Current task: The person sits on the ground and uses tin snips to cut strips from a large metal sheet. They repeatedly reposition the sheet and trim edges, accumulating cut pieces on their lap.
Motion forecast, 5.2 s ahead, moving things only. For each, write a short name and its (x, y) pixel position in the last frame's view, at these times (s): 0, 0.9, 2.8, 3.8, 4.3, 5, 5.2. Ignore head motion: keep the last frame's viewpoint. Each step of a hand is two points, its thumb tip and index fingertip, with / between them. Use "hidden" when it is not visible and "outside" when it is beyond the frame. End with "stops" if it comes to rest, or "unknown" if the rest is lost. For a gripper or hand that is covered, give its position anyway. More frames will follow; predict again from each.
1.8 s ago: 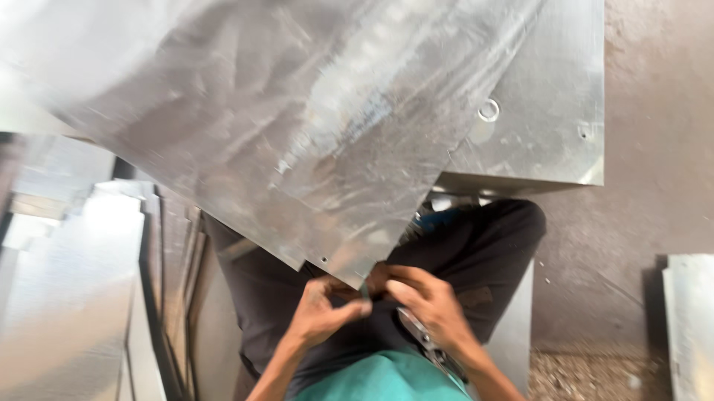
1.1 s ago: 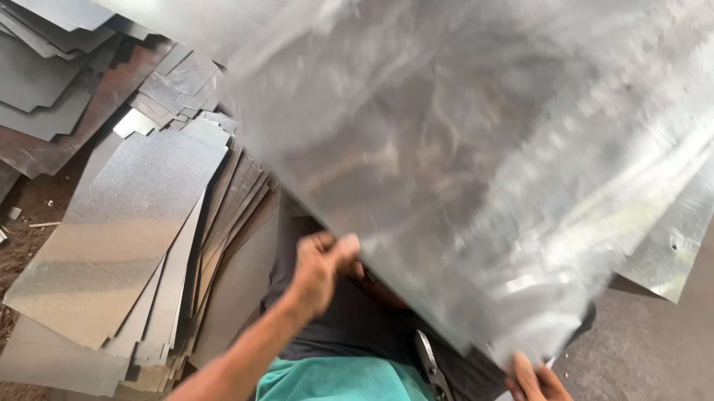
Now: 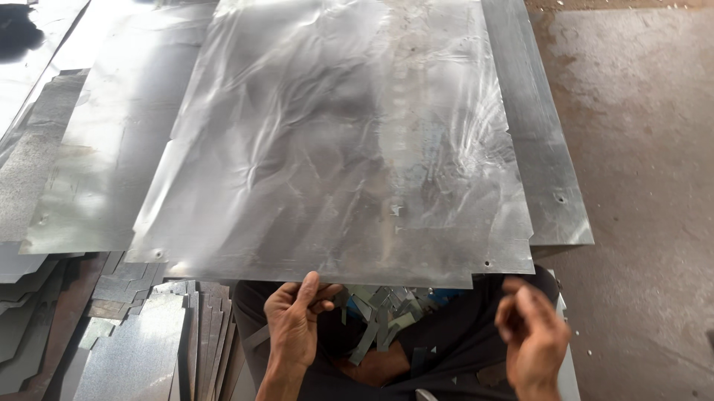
large smooth metal sheet with ring mark: (541, 145) (541, 145) (541, 145) (310, 252) (388, 278) (398, 297) (394, 295)
small dark metal marking template: (492, 374) hidden hidden (485, 386) outside (486, 371) (615, 391)
left hand: (319, 279)/(326, 288) (304, 221)/(309, 231) (366, 87)/(371, 93) (422, 264)/(448, 260) (451, 359)/(495, 319) (464, 334)/(510, 313) (462, 333)/(510, 312)
right hand: (533, 295)/(514, 290) (462, 343)/(462, 339) (465, 343)/(465, 336) (489, 398)/(493, 376) (510, 395)/(517, 387) (502, 340)/(507, 335) (609, 367)/(607, 362)

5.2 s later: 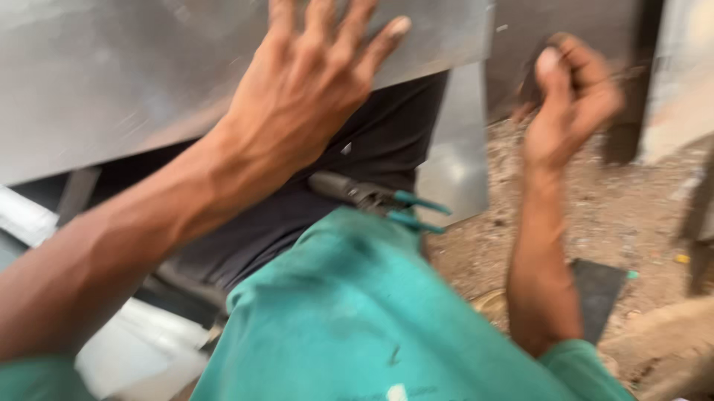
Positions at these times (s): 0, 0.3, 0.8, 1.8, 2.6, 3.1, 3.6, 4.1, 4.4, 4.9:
large smooth metal sheet with ring mark: (178, 67) (198, 65) (176, 73) (259, 84) (259, 84) (201, 72) (211, 145) (249, 147) (252, 155) (232, 111)
tin snips with teal handles: (377, 199) (377, 199) (377, 199) (382, 196) (368, 264) (459, 188) (377, 174) (346, 171) (343, 171) (407, 138)
small dark metal marking template: (534, 78) (475, 78) (438, 94) (381, 117) stops
left hand: (331, 78)/(397, 12) (334, 77)/(395, 18) (337, 78)/(389, 15) (283, 154)/(272, 126) (350, 203)/(376, 232) (399, 89)/(418, 69) (211, 214)/(201, 217) (298, 206)/(316, 189) (297, 211)/(313, 197) (304, 139)/(317, 126)
right hand: (541, 54)/(535, 42) (473, 85)/(478, 64) (389, 93)/(393, 81) (423, 224)/(420, 205) (382, 220)/(383, 199) (455, 233)/(444, 222) (454, 204)/(423, 173) (453, 188)/(422, 166) (443, 179)/(437, 170) (413, 219)/(397, 192)

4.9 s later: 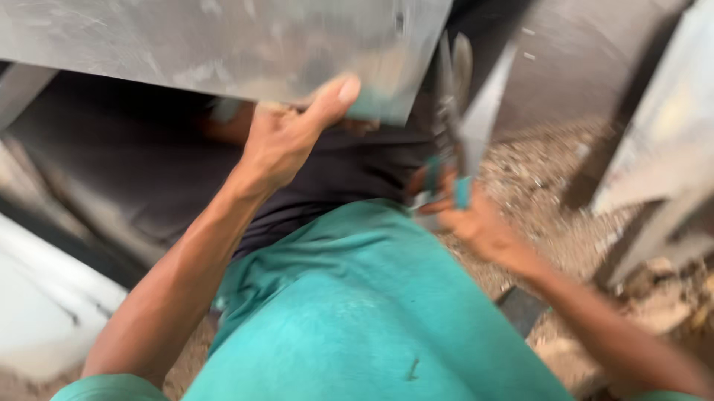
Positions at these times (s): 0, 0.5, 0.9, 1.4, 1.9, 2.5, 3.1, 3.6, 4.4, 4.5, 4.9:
large smooth metal sheet with ring mark: (257, 45) (276, 40) (280, 41) (262, 32) outside outside (228, 19) (278, 46) (268, 39) (256, 44) outside
tin snips with teal handles: (451, 128) (414, 151) (410, 147) (423, 115) (475, 79) (413, 92) (437, 187) (398, 119) (373, 111) (368, 108) (405, 123)
narrow shiny metal strip: hidden hidden hidden (462, 55) outside (464, 2) (425, 15) (310, 44) (317, 37) (305, 38) (328, 27)
left hand: (345, 98)/(355, 90) (398, 80)/(397, 68) (395, 88)/(391, 81) (392, 96)/(389, 101) (355, 50)/(360, 46) (445, 10)/outside (252, 69)/(257, 68) (269, 114)/(221, 72) (285, 121)/(253, 80) (272, 122)/(247, 82) (248, 134)/(256, 107)
right hand: (425, 213)/(409, 183) (387, 214)/(376, 176) (384, 198)/(375, 182) (398, 169)/(386, 157) (461, 145)/(458, 108) (364, 162)/(351, 130) (448, 225)/(430, 189) (456, 171)/(412, 142) (424, 154)/(418, 151) (420, 148)/(418, 147) (434, 172)/(437, 163)

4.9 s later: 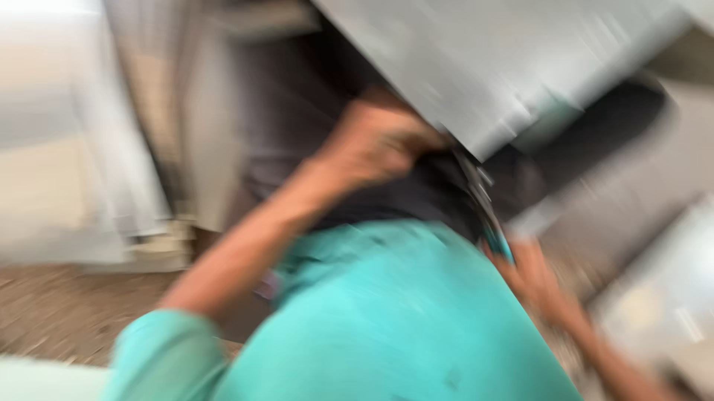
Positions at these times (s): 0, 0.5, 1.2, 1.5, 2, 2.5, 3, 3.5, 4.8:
large smooth metal sheet with ring mark: (485, 56) outside (467, 12) (452, 19) (446, 37) (436, 86) (418, 76) (375, 50) (409, 53)
tin snips with teal handles: (482, 200) (484, 194) (530, 210) (531, 203) (519, 205) (521, 205) (533, 204) (501, 186) (555, 208)
narrow shiny metal strip: (547, 120) (519, 131) (487, 143) (474, 143) (454, 143) stops
left hand: (426, 153)/(442, 138) (490, 120)/(486, 109) (543, 128)/(538, 135) (571, 146)/(570, 145) (466, 43)/(463, 63) (510, 131)/(505, 128) (533, 132)/(529, 125) (537, 146)/(536, 143) (123, 13)/(117, 17)
right hand: (492, 249)/(491, 243) (459, 222)/(465, 215) (479, 252)/(476, 219) (479, 253)/(473, 227) (474, 257)/(464, 238) (512, 265)/(498, 245) (517, 265)/(503, 243) (441, 224)/(438, 220) (516, 255)/(510, 246)

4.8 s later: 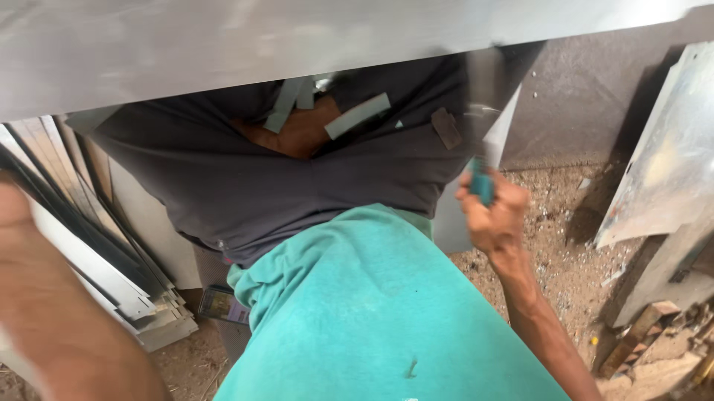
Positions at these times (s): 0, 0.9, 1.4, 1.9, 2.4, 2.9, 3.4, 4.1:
large smooth metal sheet with ring mark: (279, 45) (244, 86) (181, 114) (189, 115) (188, 96) (177, 61) outside (137, 39)
tin snips with teal handles: (482, 134) (346, 108) (359, 109) (369, 136) (430, 177) (401, 199) stops
left hand: outside (233, 101)/(256, 95) (259, 91)/(270, 77) (338, 99)/(347, 82) (374, 42)/(368, 31) (293, 81)/(291, 56) outside/(25, 68) (136, 206)/(126, 218)
right hand: (472, 193)/(464, 187) (420, 160)/(401, 146) (402, 183)/(387, 166) (353, 207)/(356, 202) (451, 223)/(453, 221) (427, 172)/(440, 152) (400, 7)/outside (411, 22)/(422, 37)

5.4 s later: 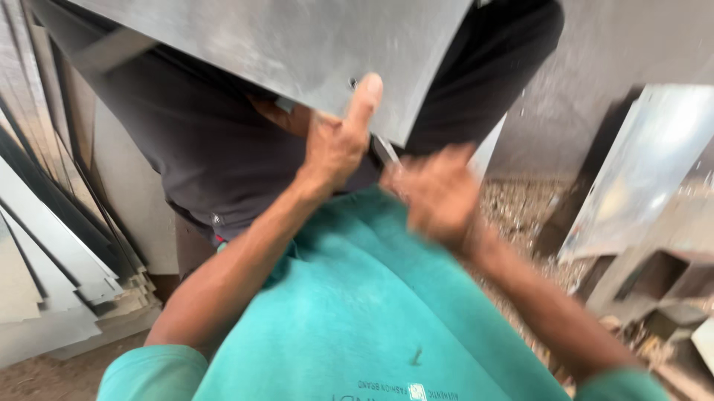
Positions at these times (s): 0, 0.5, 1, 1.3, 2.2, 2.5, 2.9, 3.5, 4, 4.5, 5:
large smooth metal sheet with ring mark: (312, 50) (322, 56) (306, 51) (277, 50) (263, 58) (259, 53) (328, 35) (319, 40) (337, 53) (313, 47) (285, 40)
tin snips with teal handles: (387, 154) (387, 154) (387, 154) (387, 154) (387, 154) (387, 154) (428, 209) (472, 164) (468, 161) (367, 166) (329, 143)
small dark metal marking template: hidden (458, 35) (451, 44) hidden hidden hidden (431, 135) stops
left hand: (374, 88)/(375, 90) (378, 90)/(375, 119) (380, 95)/(378, 121) (371, 75)/(366, 110) (359, 94)/(356, 122) (357, 94)/(350, 95) (414, 88)/(411, 89) (438, 109)/(430, 103) (453, 107)/(446, 102) unknown
right hand: (435, 133)/(413, 132) (464, 54)/(459, 44) (461, 47)/(458, 45) (439, 31)/(424, 30) (443, 88)/(422, 79) (428, 194)/(422, 178) (421, 242)/(427, 227) (433, 239)/(417, 221) (429, 231)/(417, 219) (409, 207)/(402, 190) (412, 190)/(387, 168)

